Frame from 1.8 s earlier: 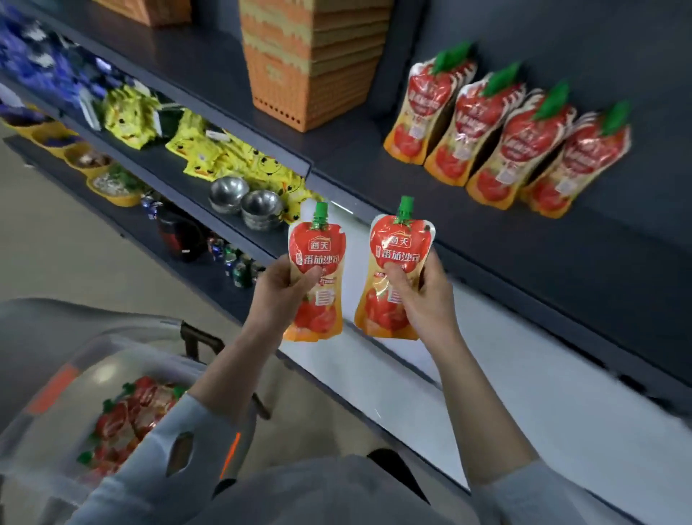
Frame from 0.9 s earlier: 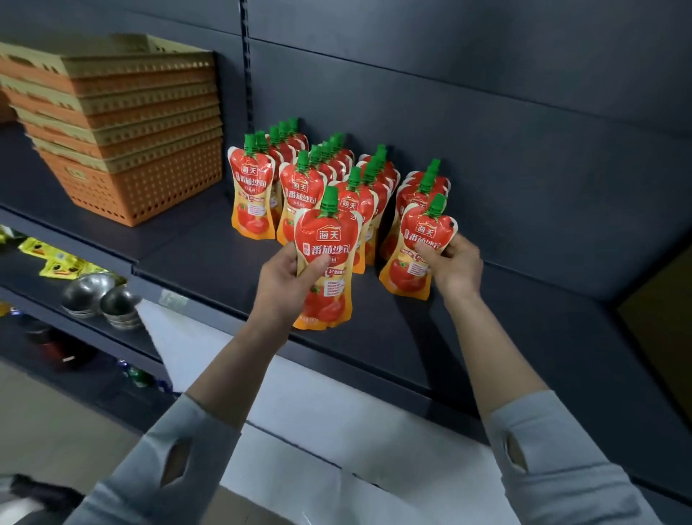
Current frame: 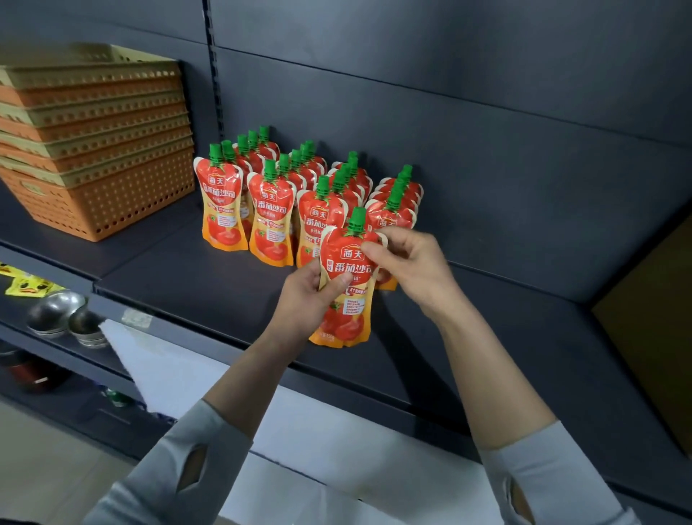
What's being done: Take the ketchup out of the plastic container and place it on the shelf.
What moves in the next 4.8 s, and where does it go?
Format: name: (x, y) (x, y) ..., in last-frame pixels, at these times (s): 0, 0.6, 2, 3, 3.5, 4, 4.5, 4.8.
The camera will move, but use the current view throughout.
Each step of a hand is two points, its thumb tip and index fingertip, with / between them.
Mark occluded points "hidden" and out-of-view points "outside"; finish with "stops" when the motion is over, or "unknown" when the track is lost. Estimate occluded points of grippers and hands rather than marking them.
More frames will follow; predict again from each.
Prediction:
red ketchup pouch with green cap: (348, 284) (382, 259) (380, 246) stops
left hand: (350, 273)/(349, 262) (360, 310)/(356, 277) (127, 436)/(142, 409) outside outside outside outside outside
right hand: (364, 246)/(362, 245) (399, 227)/(396, 226) (246, 405)/(251, 393) outside outside outside outside outside

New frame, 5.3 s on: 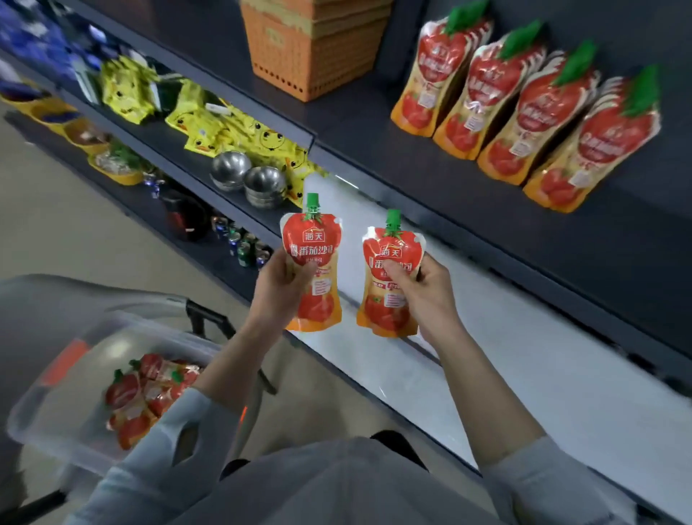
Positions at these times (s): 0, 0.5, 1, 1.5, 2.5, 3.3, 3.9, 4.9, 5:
red ketchup pouch with green cap: (390, 280) (645, 213) outside (662, 150) outside outside outside hidden hidden
red ketchup pouch with green cap: (313, 270) (517, 185) (609, 188) (589, 189) (691, 197) (644, 153) (649, 152) stops
left hand: (315, 264)/(312, 258) (538, 174)/(526, 159) (638, 176)/(624, 150) (613, 181)/(600, 158) (660, 231)/(656, 202) (622, 213)/(617, 178) (625, 225)/(628, 202) (193, 419)/(179, 401) (177, 429)/(158, 416)
right hand: (384, 260)/(387, 254) (640, 186)/(649, 177) outside (671, 133)/(678, 130) outside outside/(685, 130) outside (220, 380)/(215, 370) (200, 394)/(201, 375)

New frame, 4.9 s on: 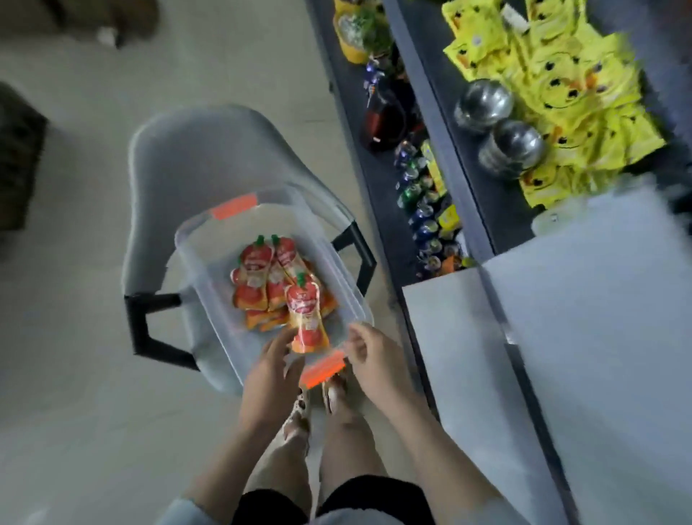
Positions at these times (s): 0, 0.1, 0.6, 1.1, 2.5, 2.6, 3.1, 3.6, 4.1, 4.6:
red ketchup pouch with green cap: (306, 316) (306, 316) (303, 317) (306, 295) (623, 411) outside outside outside outside hidden
red ketchup pouch with green cap: (254, 275) (254, 275) (250, 266) (254, 274) (494, 343) (588, 379) outside outside outside hidden
left hand: (303, 360)/(300, 331) (282, 351)/(274, 324) (259, 274)/(239, 259) (263, 276)/(235, 269) (484, 330)/(487, 305) (573, 363)/(574, 332) outside outside outside outside
right hand: (346, 343)/(345, 326) (315, 330)/(323, 309) (293, 315)/(306, 310) (300, 286)/(310, 281) (624, 382)/(628, 368) outside outside outside outside unknown

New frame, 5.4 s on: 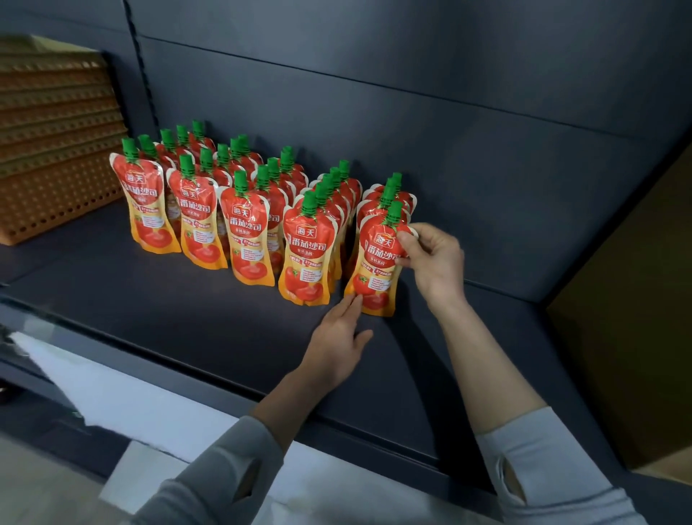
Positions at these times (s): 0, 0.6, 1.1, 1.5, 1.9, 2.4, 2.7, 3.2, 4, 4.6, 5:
red ketchup pouch with green cap: (377, 265) (375, 257) (381, 243) stops
red ketchup pouch with green cap: hidden hidden hidden hidden outside outside outside outside outside (127, 472) (341, 321)
red ketchup pouch with green cap: hidden hidden hidden hidden outside outside outside outside outside (44, 453) (226, 337)
left hand: (369, 326)/(358, 288) (368, 319)/(358, 282) (189, 373)/(203, 356) outside outside outside outside outside outside (57, 443)/(59, 415) (232, 331)/(226, 308)
right hand: (403, 231)/(398, 229) (397, 232)/(403, 221) (287, 362)/(284, 350) outside outside outside outside outside outside (126, 443)/(142, 424) (328, 312)/(340, 293)

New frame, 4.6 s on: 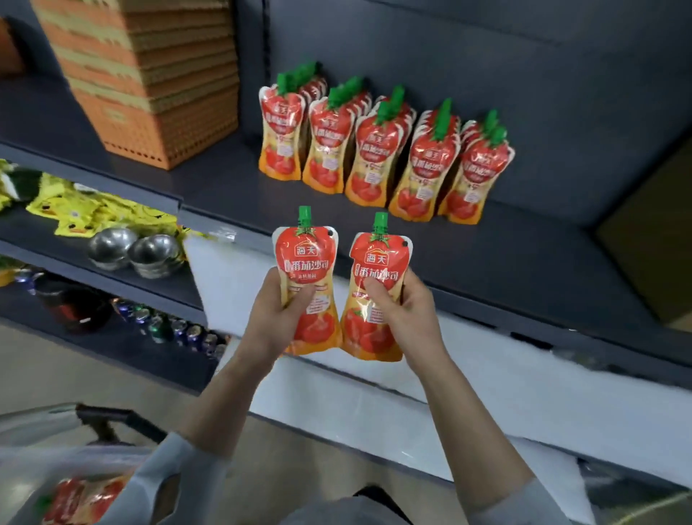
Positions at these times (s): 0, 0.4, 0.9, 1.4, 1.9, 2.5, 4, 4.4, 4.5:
red ketchup pouch with green cap: (374, 294) (493, 209) (479, 192) stops
red ketchup pouch with green cap: (308, 288) (412, 219) (415, 208) (438, 210) (526, 229) (549, 188) (525, 169) stops
left hand: (311, 284)/(303, 269) (417, 215)/(404, 202) (420, 204)/(404, 190) (443, 207)/(426, 189) (530, 230)/(514, 210) (533, 232)/(519, 205) (517, 234)/(521, 217) (360, 299)/(368, 287) (300, 339)/(308, 325)
right hand: (365, 281)/(369, 271) (482, 204)/(488, 192) (478, 184)/(485, 173) (485, 189)/(498, 176) (545, 195)/(536, 198) (569, 163)/(566, 164) (543, 208)/(543, 197) (411, 288)/(403, 278) (360, 320)/(350, 312)

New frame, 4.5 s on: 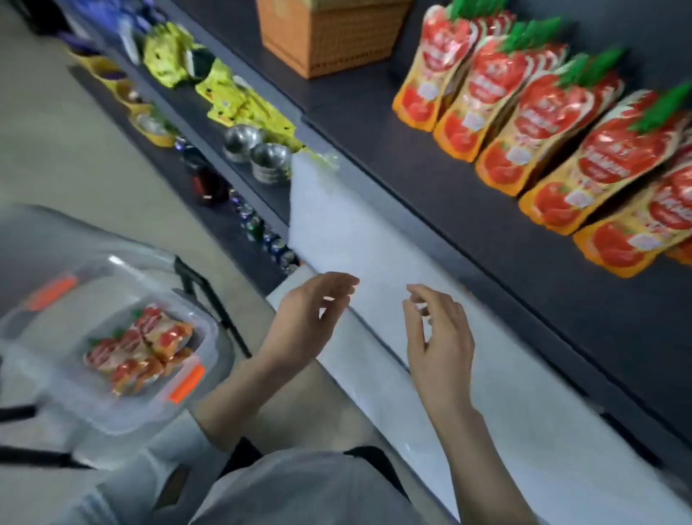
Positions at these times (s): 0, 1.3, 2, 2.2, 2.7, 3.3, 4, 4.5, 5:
red ketchup pouch with green cap: hidden (150, 339) (142, 340) (135, 329) (195, 295) (434, 293) outside outside outside
red ketchup pouch with green cap: hidden (101, 363) (107, 363) (90, 356) (108, 305) (350, 261) (630, 248) (648, 248) (666, 256)
left hand: (344, 294)/(358, 284) (116, 360)/(91, 363) (114, 360)/(92, 363) (97, 349)/(81, 354) (108, 296)/(108, 296) (355, 252)/(360, 249) (657, 239)/(639, 208) (662, 242)/(654, 215) (678, 250)/(677, 223)
right hand: (413, 305)/(407, 292) (156, 344)/(151, 326) (139, 346)/(147, 336) (119, 330)/(138, 330) (181, 287)/(198, 278) (436, 278)/(447, 269) outside outside outside

